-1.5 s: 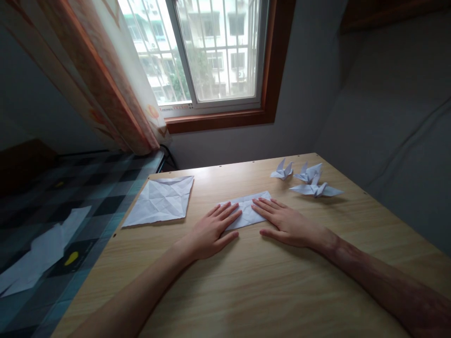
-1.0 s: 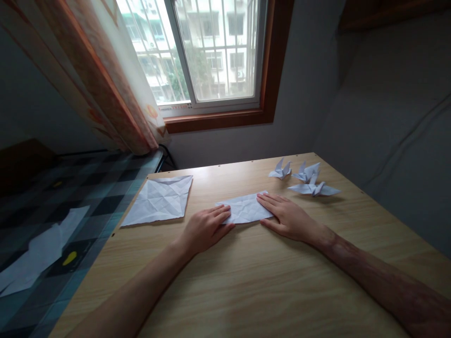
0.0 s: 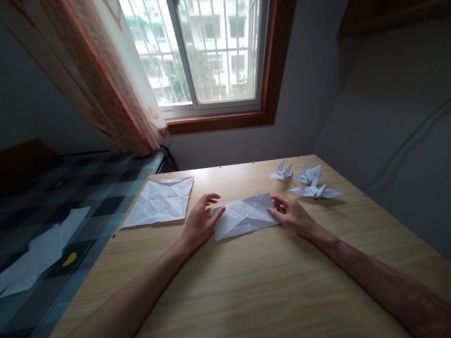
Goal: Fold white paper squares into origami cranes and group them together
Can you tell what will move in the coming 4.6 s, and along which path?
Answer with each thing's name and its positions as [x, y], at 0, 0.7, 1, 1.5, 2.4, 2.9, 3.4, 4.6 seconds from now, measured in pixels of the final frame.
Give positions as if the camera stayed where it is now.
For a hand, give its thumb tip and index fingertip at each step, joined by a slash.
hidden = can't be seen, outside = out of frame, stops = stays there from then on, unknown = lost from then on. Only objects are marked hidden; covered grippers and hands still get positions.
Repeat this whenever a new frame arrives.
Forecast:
left hand: [224, 208]/[219, 199] [237, 234]/[250, 221] [237, 234]/[249, 218] [238, 235]/[248, 212] [239, 232]/[241, 208] [236, 233]/[247, 233] [249, 257]/[241, 224] [220, 234]/[235, 227]
right hand: [267, 209]/[266, 204] [267, 218]/[250, 204] [265, 229]/[246, 214] [255, 254]/[244, 217] [245, 251]/[242, 213] [254, 220]/[246, 223] [258, 223]/[245, 219] [252, 228]/[242, 210]

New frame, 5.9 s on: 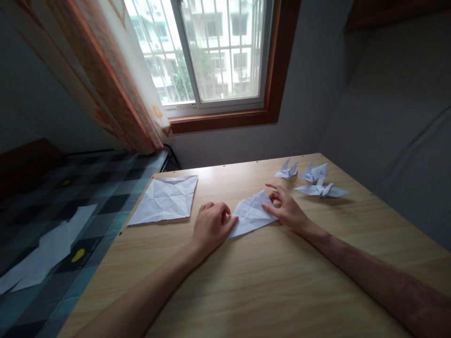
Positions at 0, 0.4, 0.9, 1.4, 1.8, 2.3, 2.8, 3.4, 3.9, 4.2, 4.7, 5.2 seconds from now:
white origami paper sheet: [251, 213] [251, 216] [244, 222] [241, 222] [246, 221] [247, 219] [246, 217] [246, 215] [234, 205] [235, 212] [244, 219] [245, 221]
left hand: [236, 216]/[229, 218] [240, 224]/[248, 217] [239, 223]/[245, 207] [238, 223]/[243, 205] [238, 223]/[245, 208] [246, 234]/[246, 210] [244, 230]/[243, 213] [236, 226]/[243, 216] [222, 202]/[229, 195] [220, 209]/[228, 205] [232, 224]/[241, 215] [240, 225]/[245, 223]
right hand: [262, 204]/[264, 185] [262, 211]/[253, 199] [256, 234]/[242, 210] [249, 258]/[240, 215] [251, 239]/[245, 205] [255, 230]/[250, 202] [257, 222]/[252, 199] [259, 217]/[251, 211] unknown

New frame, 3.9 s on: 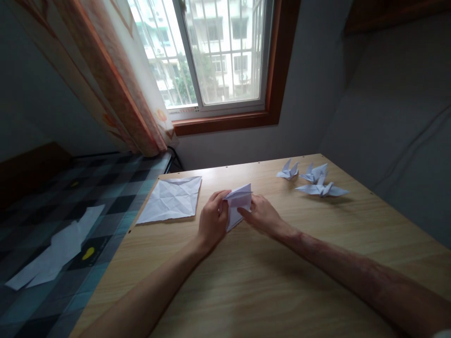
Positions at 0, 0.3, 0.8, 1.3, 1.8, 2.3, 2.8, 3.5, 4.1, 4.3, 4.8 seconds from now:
white origami paper sheet: [237, 205] [239, 211] [247, 218] [248, 220] [252, 216] [249, 214] stops
left hand: [226, 201]/[233, 195] [224, 208]/[232, 204] [236, 223]/[244, 214] [243, 224]/[248, 222] [248, 233]/[256, 218] [243, 220]/[244, 221] [243, 222]/[249, 226] [244, 223]/[245, 218] [244, 220]/[243, 217] [243, 220]/[245, 216] [243, 219]/[246, 204]

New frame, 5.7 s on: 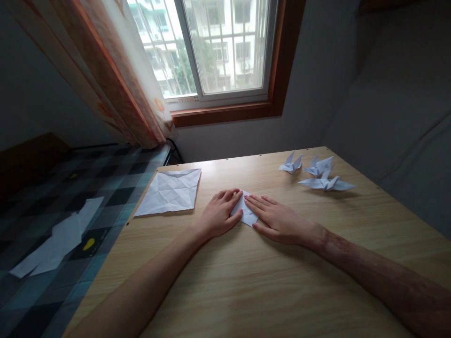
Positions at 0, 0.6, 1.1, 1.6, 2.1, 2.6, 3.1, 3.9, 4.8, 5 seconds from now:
left hand: [242, 211]/[245, 193] [241, 212]/[245, 193] [240, 212]/[243, 191] [242, 211]/[237, 204] [244, 214]/[245, 210] [242, 214]/[249, 201] [242, 216]/[251, 199] [245, 220]/[253, 207] [250, 234]/[252, 218] [242, 228]/[246, 221]
right hand: [254, 225]/[243, 202] [260, 238]/[248, 209] [246, 219]/[240, 194] [255, 217]/[248, 200] [255, 217]/[248, 199] [258, 211]/[246, 202] [258, 216]/[244, 213] [264, 213]/[253, 217] [262, 211]/[254, 204] [261, 211]/[253, 203]

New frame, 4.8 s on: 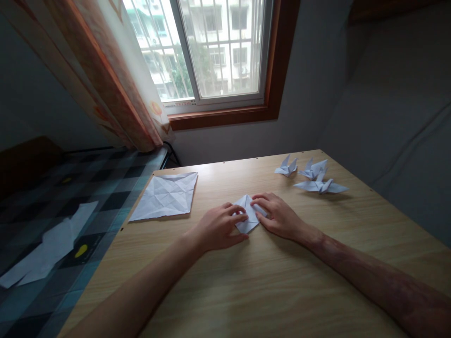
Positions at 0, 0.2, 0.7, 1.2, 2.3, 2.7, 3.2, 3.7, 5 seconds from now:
white origami paper sheet: [247, 214] [245, 211] [251, 203] [253, 216] [246, 211] [250, 210] [251, 214] [247, 217] [239, 210]
left hand: [247, 238]/[249, 221] [239, 232]/[243, 225] [240, 207]/[243, 206] [241, 212]/[239, 204] [252, 229]/[242, 225] [255, 240]/[254, 220] [250, 228]/[251, 214] [242, 224]/[249, 204] [239, 217]/[237, 200]
right hand: [258, 214]/[250, 207] [257, 214]/[250, 206] [258, 210]/[255, 196] [255, 207]/[253, 206] [254, 214]/[255, 203] [257, 209]/[255, 198] [258, 210]/[253, 199] [254, 218]/[241, 217] [241, 212]/[234, 193]

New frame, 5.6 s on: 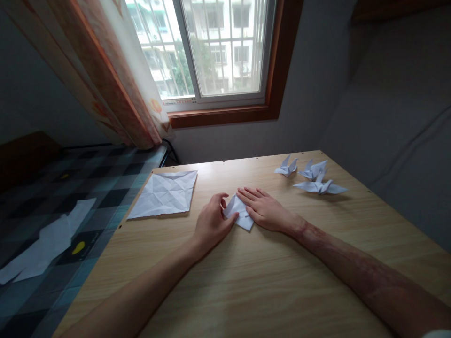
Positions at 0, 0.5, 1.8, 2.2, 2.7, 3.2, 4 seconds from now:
white origami paper sheet: [240, 211] [243, 214] [241, 212] [238, 205] [239, 204] [238, 203] [235, 202]
left hand: [235, 214]/[229, 198] [237, 213]/[237, 210] [245, 225]/[241, 220] [233, 213]/[235, 212] [234, 215]/[241, 201] [237, 216]/[239, 197] [230, 212]/[235, 196]
right hand: [247, 209]/[235, 194] [246, 206]/[239, 201] [247, 203]/[240, 195] [248, 204]/[248, 200] [246, 203]/[243, 198] [246, 205]/[245, 201] [245, 205]/[241, 207]

